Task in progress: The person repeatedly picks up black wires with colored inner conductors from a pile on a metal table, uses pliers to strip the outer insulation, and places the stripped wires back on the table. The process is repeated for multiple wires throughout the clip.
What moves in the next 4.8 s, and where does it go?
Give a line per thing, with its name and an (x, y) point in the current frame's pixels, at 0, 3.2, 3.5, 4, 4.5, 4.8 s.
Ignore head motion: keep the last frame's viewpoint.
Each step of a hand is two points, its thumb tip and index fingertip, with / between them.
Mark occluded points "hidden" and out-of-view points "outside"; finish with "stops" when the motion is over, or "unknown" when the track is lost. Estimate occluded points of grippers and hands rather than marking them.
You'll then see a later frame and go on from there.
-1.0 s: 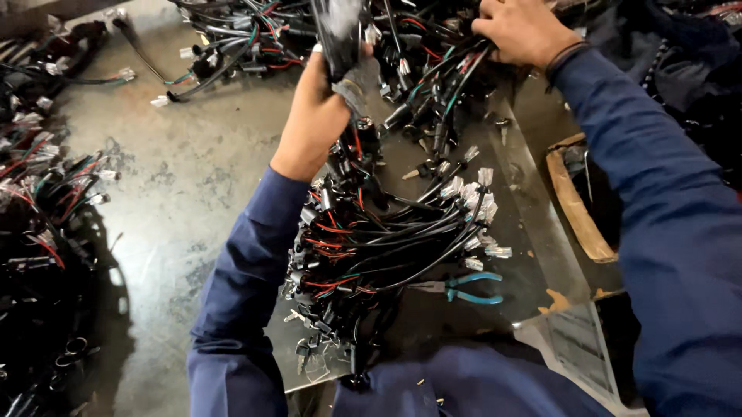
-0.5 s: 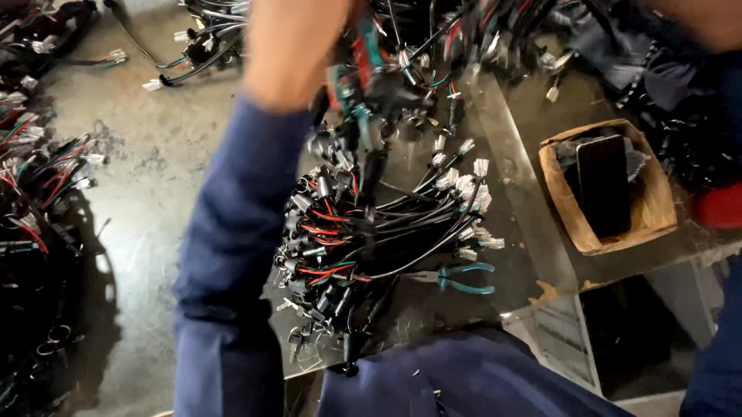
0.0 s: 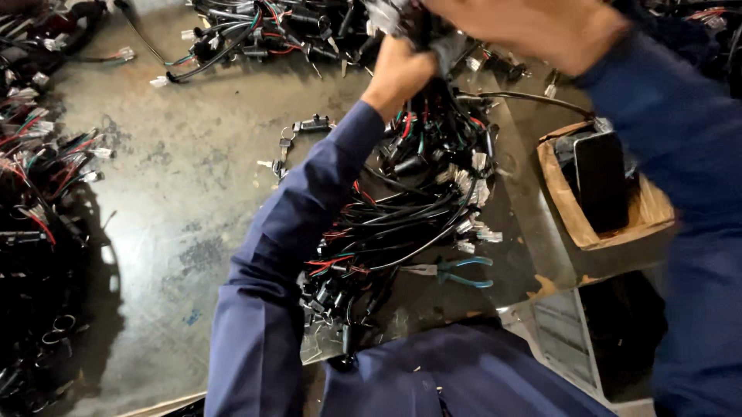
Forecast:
bunch of black ignition-switch cables: (431, 98) (352, 271) (370, 247) (372, 233) stops
teal-handled needle-nose pliers: (445, 271) (445, 271) (445, 271) (442, 246) (439, 275) (439, 275)
left hand: (449, 46)/(449, 20) (318, 306)/(278, 297) (359, 302)/(369, 258) (348, 277)/(356, 237) (297, 296)/(315, 244) (296, 268)/(299, 237)
right hand: (467, 15)/(450, 0) (404, 190)/(468, 146) (387, 240)/(388, 204) (466, 266)/(469, 238) (452, 306)/(455, 293) (404, 320)/(388, 294)

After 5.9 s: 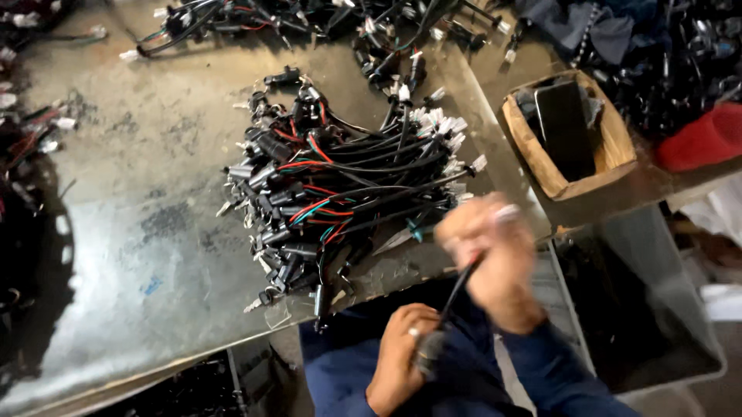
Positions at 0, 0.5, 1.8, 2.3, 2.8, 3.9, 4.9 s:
teal-handled needle-nose pliers: (414, 232) (414, 232) (414, 232) (414, 232) (414, 232) (426, 314) (434, 315)
black switch cable with red and green wires: (460, 284) (462, 274) (395, 246) (419, 240) (382, 217) (389, 242) (389, 245)
left hand: (432, 346)/(436, 327) (416, 348)/(420, 337) (386, 324)/(386, 311) (416, 332)/(407, 304) (376, 315)/(382, 302) (410, 342)/(392, 296) (398, 333)/(390, 312)
right hand: (487, 224)/(472, 237) (455, 290)/(443, 305) (421, 328)/(402, 313) (428, 330)/(420, 317) (417, 281)/(418, 258) (437, 318)/(414, 295) (455, 325)/(434, 305)

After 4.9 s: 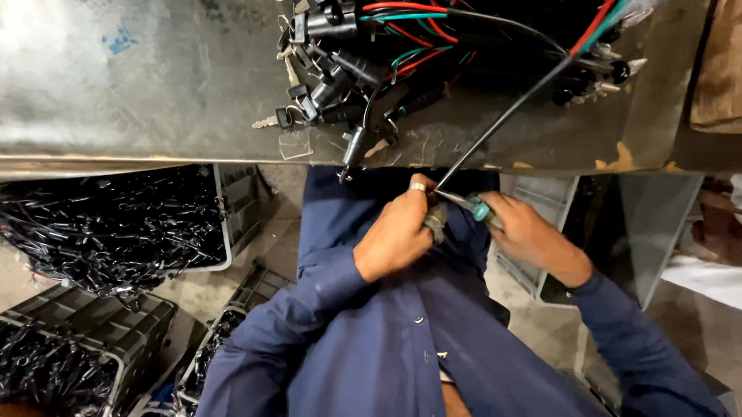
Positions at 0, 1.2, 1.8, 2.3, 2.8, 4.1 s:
teal-handled needle-nose pliers: (477, 208) (473, 229) (501, 119) (540, 102) stops
black switch cable with red and green wires: (516, 107) (552, 130) outside hidden hidden hidden
black switch cable with red and green wires: hidden hidden hidden (533, 8) (576, 204) (582, 169)
left hand: (432, 214)/(431, 187) (451, 248)/(463, 202) (233, 51)/outside (394, 45)/outside (477, 247)/(487, 232) (454, 225)/(467, 211)
right hand: (488, 224)/(477, 195) (456, 232)/(455, 210) (501, 155)/(509, 117) (503, 188)/(513, 155) outside (628, 177)/(575, 172)

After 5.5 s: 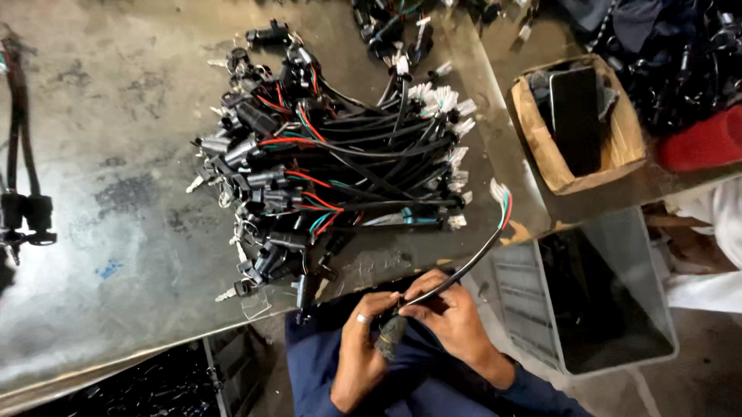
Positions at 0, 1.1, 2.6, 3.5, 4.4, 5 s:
teal-handled needle-nose pliers: (407, 218) (407, 218) (421, 289) (422, 299) (421, 307) (414, 315)
black switch cable with red and green wires: (461, 272) (433, 263) (366, 192) (406, 234) (404, 233) (411, 228)
left hand: (400, 327)/(394, 302) (395, 314)/(400, 304) (355, 276)/(357, 265) (388, 324)/(382, 290) (390, 316)/(384, 306) (367, 311)/(362, 296)
right hand: (408, 313)/(413, 301) (407, 334)/(399, 317) (424, 318)/(416, 296) (442, 308)/(412, 281) (445, 314)/(415, 293) (419, 326)/(420, 311)

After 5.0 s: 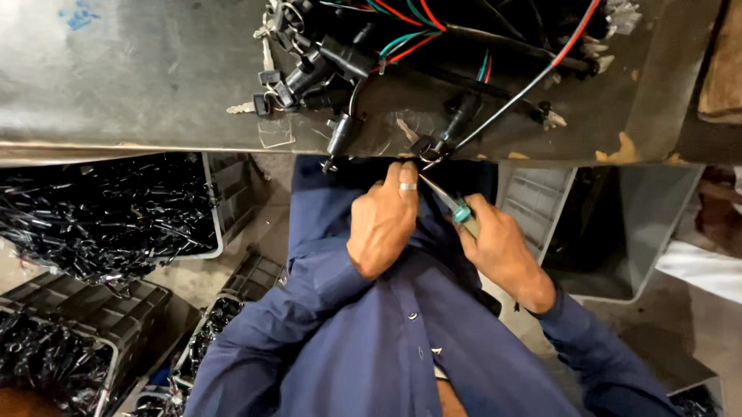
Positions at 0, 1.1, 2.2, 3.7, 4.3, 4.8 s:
teal-handled needle-nose pliers: (459, 211) (470, 225) (399, 109) (500, 104) stops
black switch cable with red and green wires: (512, 102) (536, 120) hidden hidden hidden hidden
black switch cable with red and green wires: hidden hidden hidden (537, 53) (594, 248) (593, 205)
left hand: (409, 187)/(409, 168) (452, 251)/(467, 205) (333, 81)/(364, 17) (406, 167)/(423, 121) (472, 258)/(492, 247) (469, 236)/(479, 216)
right hand: (457, 222)/(465, 208) (437, 239)/(439, 205) (437, 112)/(436, 87) outside unknown

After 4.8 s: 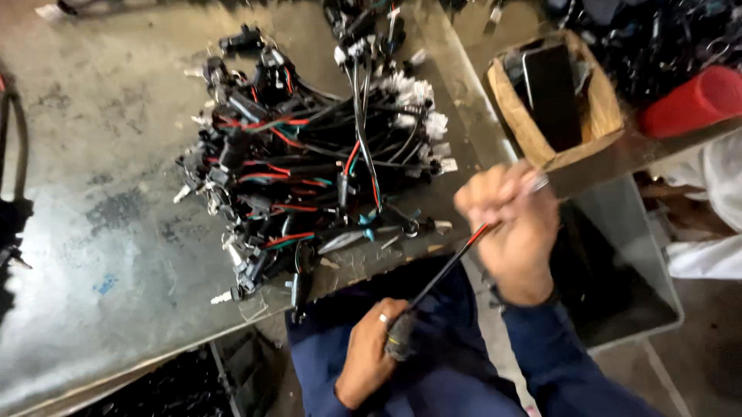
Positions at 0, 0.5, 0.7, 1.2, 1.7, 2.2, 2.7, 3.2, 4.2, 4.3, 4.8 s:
teal-handled needle-nose pliers: (365, 232) (365, 232) (365, 232) (365, 232) (365, 232) (365, 232) (365, 232) (365, 232) (375, 234) (380, 237) (380, 237)
black switch cable with red and green wires: (446, 269) (425, 248) (437, 255) (456, 283) (444, 270) (398, 249) (422, 257) (422, 249) (295, 217) (301, 208) (298, 206)
left hand: (409, 325)/(407, 306) (387, 316)/(392, 298) (398, 318)/(401, 296) (385, 332)/(383, 299) (397, 324)/(396, 300) (360, 305)/(368, 290) (398, 319)/(393, 295) (399, 308)/(391, 289) (304, 301)/(297, 291) (305, 297)/(298, 290) (301, 289)/(294, 282)
right hand: (540, 174)/(512, 199) (406, 299)/(391, 293) (400, 300)/(394, 292) (394, 316)/(400, 308) (391, 309)/(397, 307) (390, 325)/(377, 303) (407, 325)/(396, 314) (402, 306)/(395, 283) (402, 248)/(386, 235) (409, 218)/(393, 201) (370, 214)/(366, 188)

